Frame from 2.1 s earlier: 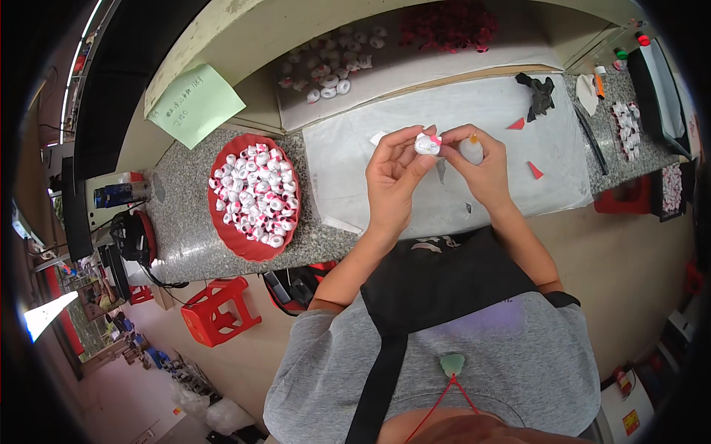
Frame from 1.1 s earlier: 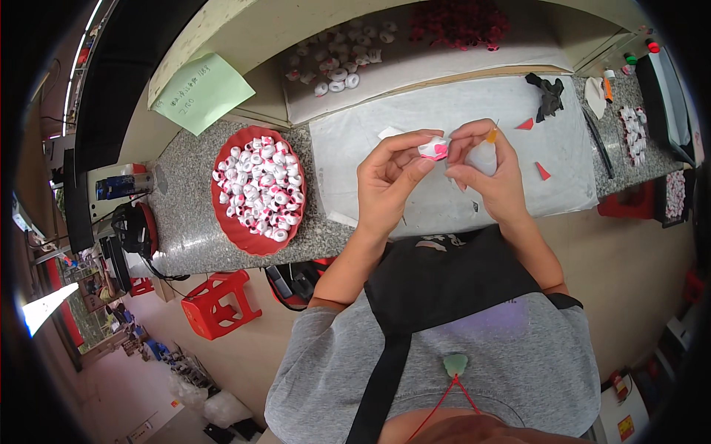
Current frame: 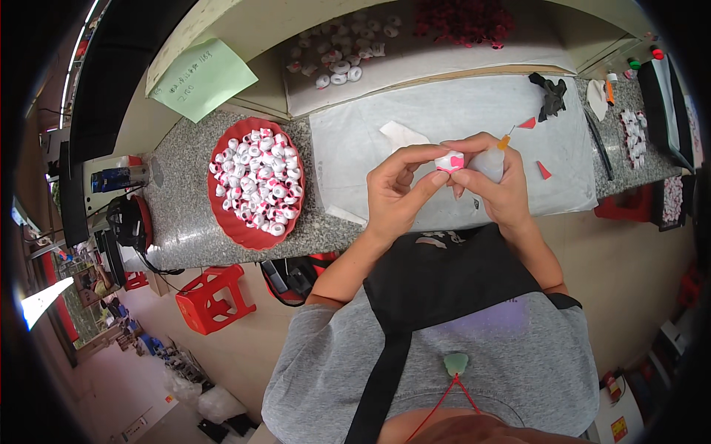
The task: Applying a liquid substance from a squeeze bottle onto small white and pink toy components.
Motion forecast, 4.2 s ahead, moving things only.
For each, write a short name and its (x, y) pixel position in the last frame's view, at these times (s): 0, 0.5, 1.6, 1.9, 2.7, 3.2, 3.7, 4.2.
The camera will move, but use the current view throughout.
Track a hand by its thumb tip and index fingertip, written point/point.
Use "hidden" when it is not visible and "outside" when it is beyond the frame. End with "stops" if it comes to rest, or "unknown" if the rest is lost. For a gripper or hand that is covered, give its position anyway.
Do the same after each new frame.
translucent squeeze bottle with orange nozzle: (489, 162) (491, 171) (491, 147) (517, 154) hidden hidden (421, 28) (451, 83)
small white and pink toy component: hidden hidden hidden hidden hidden (367, 127) (347, 129) (366, 233)
pile of white and pink toy components: (341, 50) (341, 50) (341, 50) (341, 50) (370, 60) (371, 60) (332, 59) (332, 59)
left hand: (442, 177)/(440, 149) (446, 183)/(444, 160) (394, 33)/(395, 18) (399, 48)/(398, 40) (322, 57)/(312, 50) (349, 61)/(337, 50) (364, 144)/(320, 123) (374, 268)/(350, 245)
right hand: (456, 173)/(447, 146) (459, 183)/(451, 156) (482, 162)/(483, 121) (504, 164)/(505, 126) (377, 22)/(379, 7) (375, 0)/outside (416, 39)/(411, 24) (438, 97)/(429, 79)

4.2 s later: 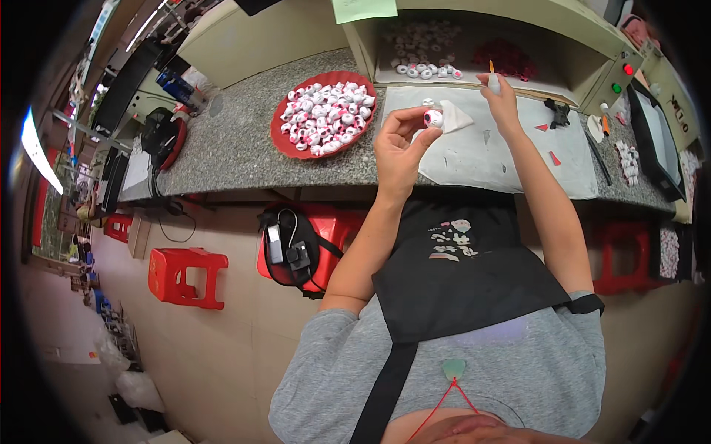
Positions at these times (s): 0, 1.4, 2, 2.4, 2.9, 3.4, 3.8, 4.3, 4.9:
translucent squeeze bottle with orange nozzle: (493, 82) hidden hidden hidden hidden (485, 55) (443, 57) (360, 87) (535, 141)
small white and pink toy component: (433, 119) (427, 100) (427, 100) (427, 100) hidden hidden hidden hidden hidden
pile of white and pink toy components: (422, 51) (423, 69) (431, 85) (430, 83) (437, 83) (437, 80) (428, 79) (446, 85) (424, 97)
left hand: (439, 130)/(425, 109) (393, 38)/(387, 26) (418, 38)/(411, 26) (389, 51)/(385, 46) (415, 24)/(407, 13) (410, 57)/(401, 53) (433, 94)/(417, 76) (423, 67)/(418, 64) (409, 57)/(409, 46)
right hand: (484, 89)/(480, 78) (454, 31)/(459, 20) (456, 20)/(459, 14) (428, 45)/(432, 35) (451, 60)/(456, 47) (468, 58)/(473, 43) (440, 65)/(437, 51) (355, 93)/(359, 83) (519, 137)/(523, 135)

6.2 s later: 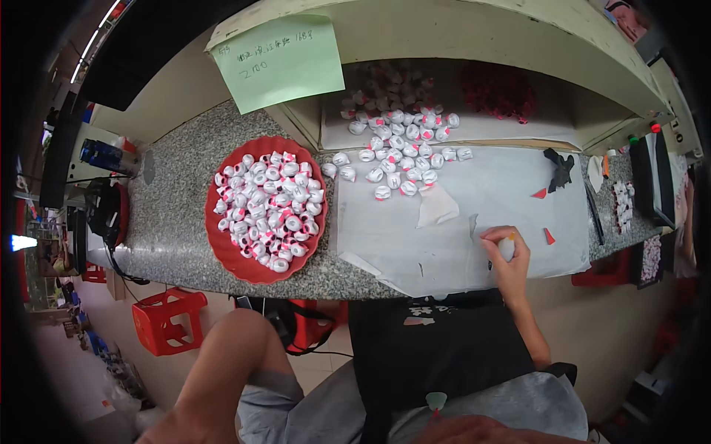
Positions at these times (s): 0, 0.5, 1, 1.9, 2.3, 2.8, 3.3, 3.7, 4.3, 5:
translucent squeeze bottle with orange nozzle: (507, 248) (497, 258) (518, 250) (533, 234) (512, 256) (510, 258) (516, 257) (533, 234) (547, 238) (553, 212)
pile of white and pink toy components: (397, 131) (397, 131) (397, 131) (397, 131) (397, 131) (397, 131) (397, 131) (397, 131) (410, 121) (395, 135)
small white and pink toy component: hidden hidden hidden (451, 212) (451, 214) (451, 215) (452, 216) (367, 162) hidden hidden
right hand: (490, 243)/(493, 241) (477, 257)/(480, 253) (510, 260)/(524, 238) (518, 243)/(540, 222) (486, 266)/(518, 245) (486, 266)/(518, 248) (491, 265)/(523, 247) (522, 238)/(538, 227) (542, 241)/(554, 230) (559, 200)/(553, 188)

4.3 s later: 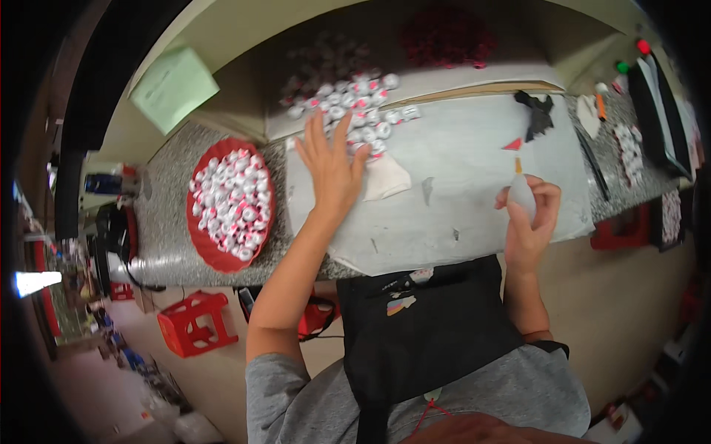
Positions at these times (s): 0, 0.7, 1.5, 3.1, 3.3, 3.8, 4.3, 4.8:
translucent squeeze bottle with orange nozzle: (521, 198) (530, 165) (541, 193) (458, 204) (458, 202) (475, 172) (448, 219) (444, 224)
pile of white and pink toy components: (344, 94) (335, 115) stops
crumpled black cloth: (537, 114) (545, 114) (558, 128) (551, 127) stops
small white and pink toy component: hidden hidden hidden (395, 153) (387, 168) (381, 182) stops
left hand: (366, 147)/(349, 116) (535, 118)/(533, 122) (548, 144)/(548, 148) (385, 157)/(389, 136) (375, 173)/(382, 150) (386, 197)/(378, 167) stops
right hand: (514, 203)/(529, 187) (535, 148)/(527, 136) (554, 163)/(539, 164) (452, 212)/(448, 181) (458, 202)/(450, 171) (474, 185)/(486, 157) (425, 238)/(462, 206) (422, 241)/(454, 210)

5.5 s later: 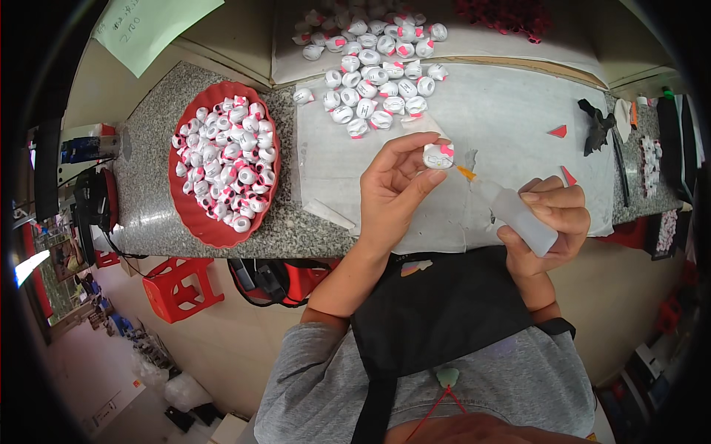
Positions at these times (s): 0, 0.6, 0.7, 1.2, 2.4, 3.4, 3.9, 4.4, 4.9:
translucent squeeze bottle with orange nozzle: (521, 219) (518, 220) (519, 219) (520, 217) (515, 220) (481, 19) (538, 173) (508, 178) (500, 186)
small white and pink toy component: (439, 155) (439, 155) (440, 155) (437, 154) (441, 155) (428, 149) (439, 155) (450, 164) (450, 171)
tiny pink ring piece: hidden hidden hidden hidden hidden hidden (484, 167) (454, 174) (459, 178)
left hand: (444, 175)/(432, 134) (444, 176)/(432, 136) (444, 177)/(432, 137) (443, 175)/(432, 135) (444, 176)/(440, 144) (437, 169)/(420, 132) (443, 174)/(434, 140) (445, 176)/(450, 152) (444, 185)/(444, 156)
right hand: (487, 228)/(541, 211) (485, 232)/(538, 211) (485, 230)/(538, 210) (488, 227)/(539, 208) (485, 229)/(528, 209) (484, 28)/(479, 12) (496, 166)/(498, 161) (465, 179)/(471, 172) (460, 192)/(468, 165)

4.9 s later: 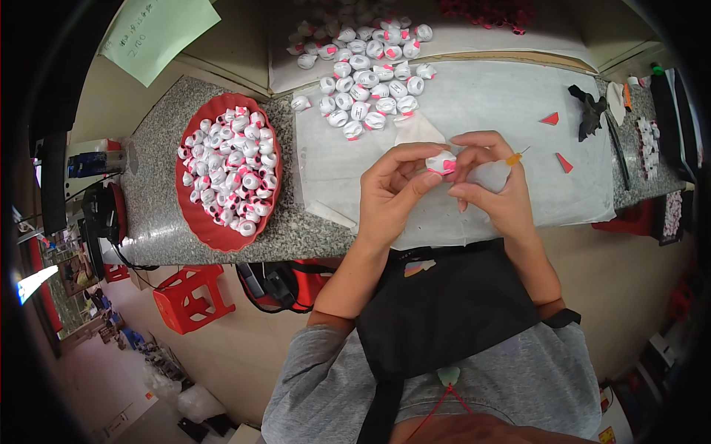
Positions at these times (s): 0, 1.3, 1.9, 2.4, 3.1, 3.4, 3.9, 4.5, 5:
translucent squeeze bottle with orange nozzle: (491, 174) (497, 153) (487, 161) (495, 164) (508, 191) (518, 170) (487, 180) (493, 162) (550, 167)
small white and pink toy component: (441, 164) (410, 144) (358, 163) (427, 177) (427, 167) (424, 167) (438, 177) hidden hidden
tiny pink ring piece: (450, 170) (418, 150) (367, 166) (435, 182) (435, 174) (433, 171) (447, 181) hidden hidden
white tissue: (417, 129) (417, 129) (435, 149) (447, 165) (454, 170) (462, 157) (457, 133) stops
small white and pink toy component: (352, 130) (352, 130) (352, 130) (352, 130) (352, 130) (352, 130) (352, 130) (351, 131) (429, 151)
left hand: (436, 177)/(434, 150) (406, 157)/(400, 133) (357, 179)/(343, 156) (427, 193)/(414, 167) (421, 183)/(410, 160) (421, 183)/(409, 158) (433, 193)/(426, 171) (352, 142)/(344, 132) (428, 168)/(423, 136)
right hand: (452, 183)/(458, 157) (465, 152)/(463, 135) (444, 165)/(443, 155) (456, 173)/(458, 163) (463, 181)/(466, 170) (488, 163)/(492, 137) (449, 191)/(440, 163) (485, 177)/(483, 135) (547, 178)/(557, 148)

